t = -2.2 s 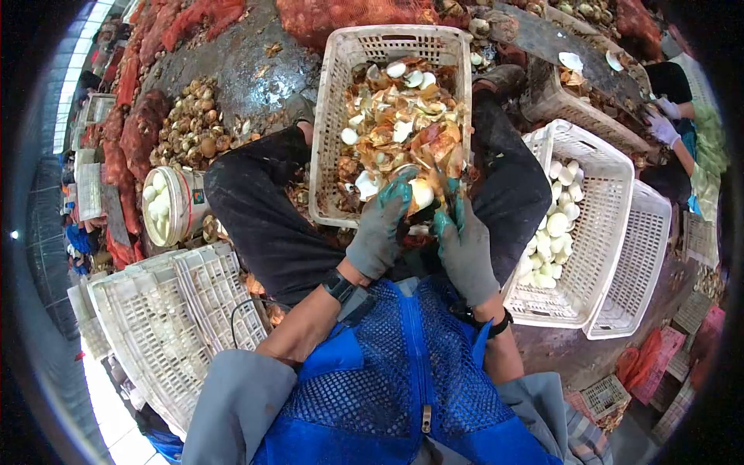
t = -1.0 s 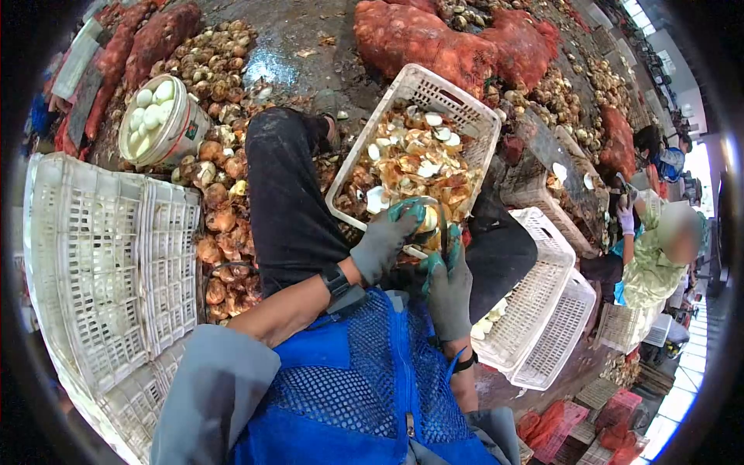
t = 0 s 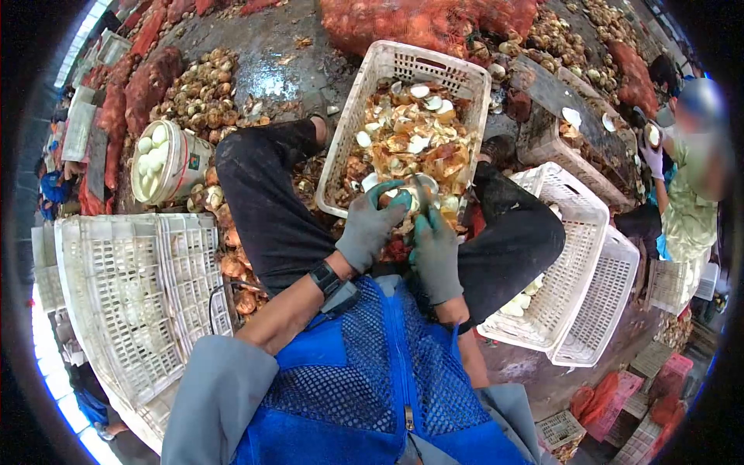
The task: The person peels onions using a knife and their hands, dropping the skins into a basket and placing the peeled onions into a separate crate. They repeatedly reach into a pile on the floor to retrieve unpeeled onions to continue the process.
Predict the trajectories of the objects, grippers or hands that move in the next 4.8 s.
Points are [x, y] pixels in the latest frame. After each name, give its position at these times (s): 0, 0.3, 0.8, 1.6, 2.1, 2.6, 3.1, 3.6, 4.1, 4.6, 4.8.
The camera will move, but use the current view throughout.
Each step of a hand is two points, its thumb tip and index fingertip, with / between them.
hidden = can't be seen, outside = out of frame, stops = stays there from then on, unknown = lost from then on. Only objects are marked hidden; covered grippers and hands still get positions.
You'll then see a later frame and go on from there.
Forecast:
dark-bladed knife: [422, 200] [444, 196] [452, 185] [433, 182] [451, 184] [434, 206] [425, 223] [426, 218] [424, 229] [430, 233] [437, 226]
left hand: [404, 205]/[402, 188] [396, 203]/[404, 189] [402, 196]/[408, 183] [398, 205]/[397, 194] [402, 207]/[410, 191] [388, 186]/[398, 177] [391, 200]/[397, 175] [380, 203]/[398, 177] [382, 196]/[399, 174] [391, 186]/[391, 160] [385, 190]/[385, 163]
right hand: [420, 225]/[420, 215] [440, 213]/[428, 214] [430, 198]/[426, 200] [419, 207]/[418, 206] [432, 201]/[425, 202] [431, 236]/[432, 219] [427, 253]/[430, 242] [431, 232]/[415, 239] [428, 244]/[411, 247] [438, 246]/[410, 253] [448, 245]/[416, 245]

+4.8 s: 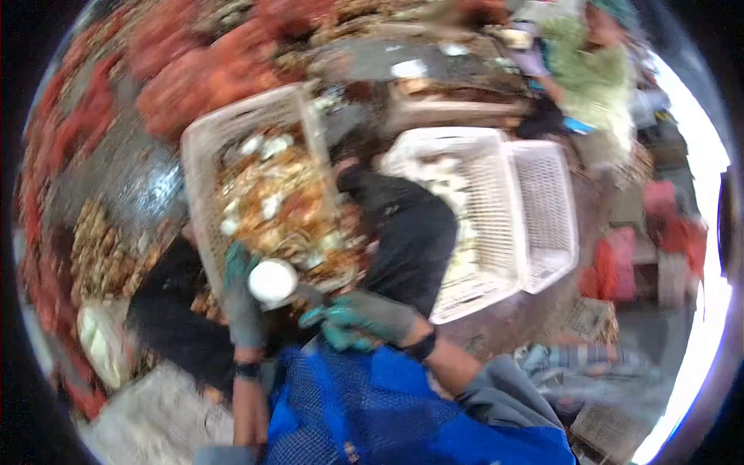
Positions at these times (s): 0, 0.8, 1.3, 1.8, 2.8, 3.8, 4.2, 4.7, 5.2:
dark-bladed knife: [314, 298] hidden hidden hidden [391, 191] [290, 235] [293, 234] [289, 242] [286, 244]
small onion: [272, 281] [442, 287] hidden hidden hidden hidden hidden hidden hidden
large brown onion: hidden hidden hidden hidden hidden [208, 330] [208, 330] [225, 329] [219, 324]
left hand: [263, 278]/[248, 253] [247, 263]/[252, 242] [245, 263]/[248, 243] [228, 266]/[233, 248] [82, 328]/[77, 309] [186, 320]/[181, 313] [211, 325]/[198, 313] [232, 346]/[222, 317] [225, 325]/[222, 319]
right hand: [331, 311]/[309, 322] [453, 281]/[451, 280] [435, 301]/[436, 301] [431, 333]/[429, 325] [373, 239]/[380, 212] [292, 257]/[299, 246] [293, 259]/[302, 239] [289, 259]/[293, 232] [289, 259]/[291, 232]

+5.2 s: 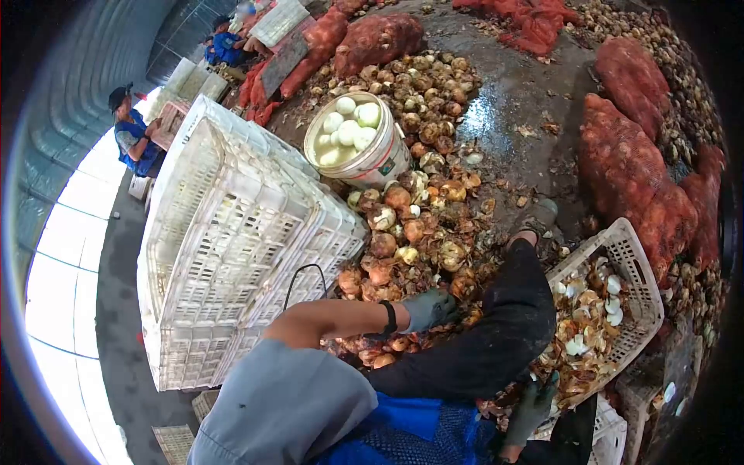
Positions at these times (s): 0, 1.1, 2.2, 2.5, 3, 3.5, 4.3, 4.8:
dark-bladed knife: [546, 374] [547, 372] [548, 375] [588, 362] [489, 332] [631, 365] [595, 384] [602, 402]
large brown onion: [448, 312] [448, 315] [445, 316] [414, 310] [385, 274] [581, 389] [546, 404] [549, 402]
left hand: [444, 313]/[447, 305] [448, 326]/[456, 309] [431, 324]/[450, 308] [419, 319]/[416, 289] [366, 250]/[397, 247] [533, 363]/[573, 326] [536, 403]/[549, 369] [543, 407]/[551, 365]
right hand: [536, 384]/[555, 373] [535, 381]/[556, 370] [536, 384]/[557, 371] [559, 386]/[583, 366] [465, 365]/[498, 321] [587, 395]/[598, 361] [569, 401]/[566, 393] [581, 407]/[577, 398]

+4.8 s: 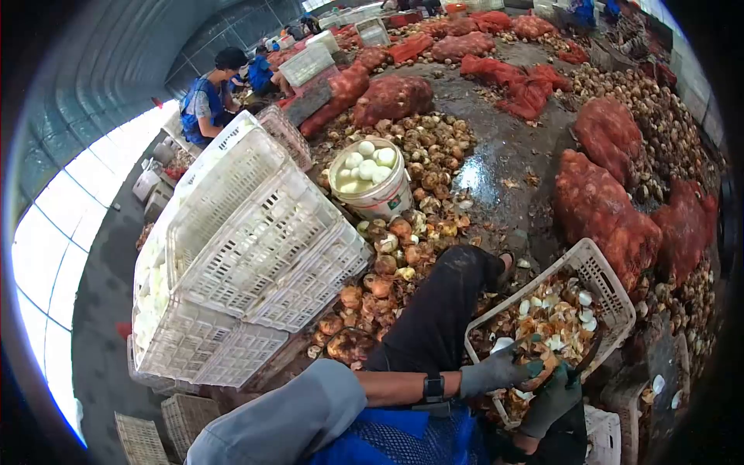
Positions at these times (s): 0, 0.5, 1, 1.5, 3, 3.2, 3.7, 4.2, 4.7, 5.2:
dark-bladed knife: [585, 362] [575, 362] [580, 364] [544, 377] [560, 374] [558, 371] [531, 375] [533, 363] [527, 382] [528, 386]
large brown onion: [536, 364] [526, 371] [524, 347] [520, 336] [523, 346] [519, 350] [519, 362] [519, 355] [516, 364] [516, 364]
left hand: [531, 372]/[533, 344] [522, 369]/[522, 378] [516, 341]/[525, 349] [509, 328]/[519, 323] [510, 347]/[517, 329] [506, 358]/[518, 335] [502, 365]/[510, 362] [510, 361]/[520, 353] [501, 367]/[511, 350] [505, 369]/[515, 349]
right hand: [566, 365]/[561, 364] [556, 372]/[552, 374] [565, 371]/[565, 357] [525, 386]/[539, 379] [537, 389]/[546, 380] [533, 384]/[550, 377] [512, 390]/[536, 370] [521, 392]/[546, 371] [514, 397]/[530, 385] [511, 398]/[537, 385]

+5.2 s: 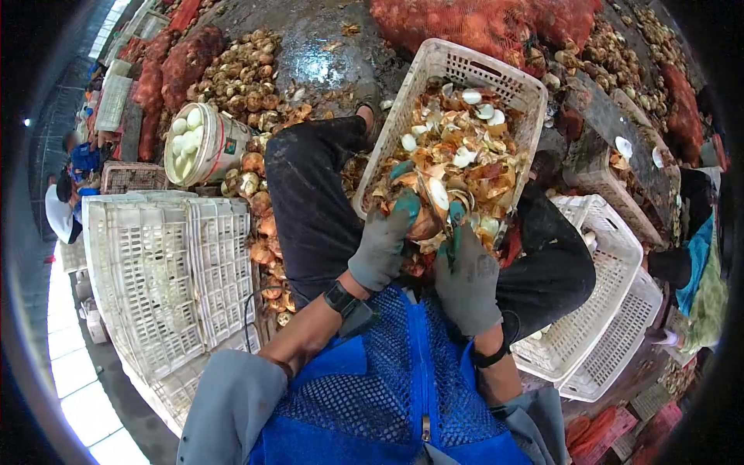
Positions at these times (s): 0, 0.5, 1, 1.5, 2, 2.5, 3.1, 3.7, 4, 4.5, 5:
dark-bladed knife: [449, 227] [448, 222] [453, 224] [486, 201] [441, 221] [442, 241] [449, 234] [458, 236] [424, 254] [486, 215] [485, 185]
large brown onion: [423, 209] [426, 213] [424, 218] [412, 207] [400, 203] [407, 219] [428, 193] [426, 180] [418, 186] [417, 190] [448, 223]
left hand: [415, 222]/[409, 195] [416, 227]/[416, 208] [401, 196]/[420, 185] [379, 182]/[417, 174] [361, 178]/[411, 168] [385, 183]/[431, 186] [405, 209]/[407, 177] [421, 214]/[424, 167] [371, 175]/[420, 169] [376, 173]/[419, 166] [438, 232]/[444, 194]
right hand: [441, 252]/[459, 220] [447, 248]/[467, 214] [450, 240]/[464, 204] [467, 231]/[483, 213] [446, 266]/[438, 252] [453, 256]/[445, 271] [451, 255]/[434, 275] [454, 257]/[442, 267] [435, 272]/[433, 253] [479, 251]/[474, 242] [476, 220]/[484, 201]

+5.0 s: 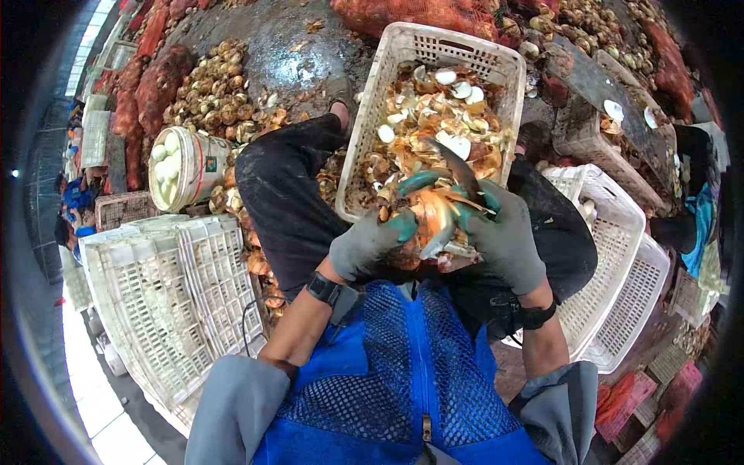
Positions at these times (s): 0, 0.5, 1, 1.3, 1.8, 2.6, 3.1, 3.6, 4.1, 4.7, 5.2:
dark-bladed knife: [463, 174] [510, 194] [503, 194] [542, 176] [474, 187] [466, 235] [466, 238] [480, 243] [452, 255] [448, 219] [465, 209]
large brown onion: [428, 220] [439, 229] [432, 222] [433, 231] [442, 244] [421, 208] [425, 210] [446, 210] [434, 214] [409, 200] [427, 209]
left hand: [417, 232]/[423, 187] [425, 219]/[430, 188] [403, 201]/[433, 195] [406, 201]/[441, 202] [435, 224]/[445, 214] [409, 195]/[422, 173] [425, 196]/[424, 169] [455, 232]/[423, 164] [447, 243]/[431, 169] [400, 188]/[414, 180] [401, 189]/[435, 191]
right hand: [456, 215]/[464, 191] [481, 224]/[477, 213] [471, 229]/[468, 227] [515, 199]/[507, 207] [460, 221]/[465, 216] [470, 269]/[478, 240] [463, 278]/[469, 255] [472, 270]/[470, 258] [456, 274]/[457, 271] [433, 254]/[441, 233] [456, 236]/[459, 218]

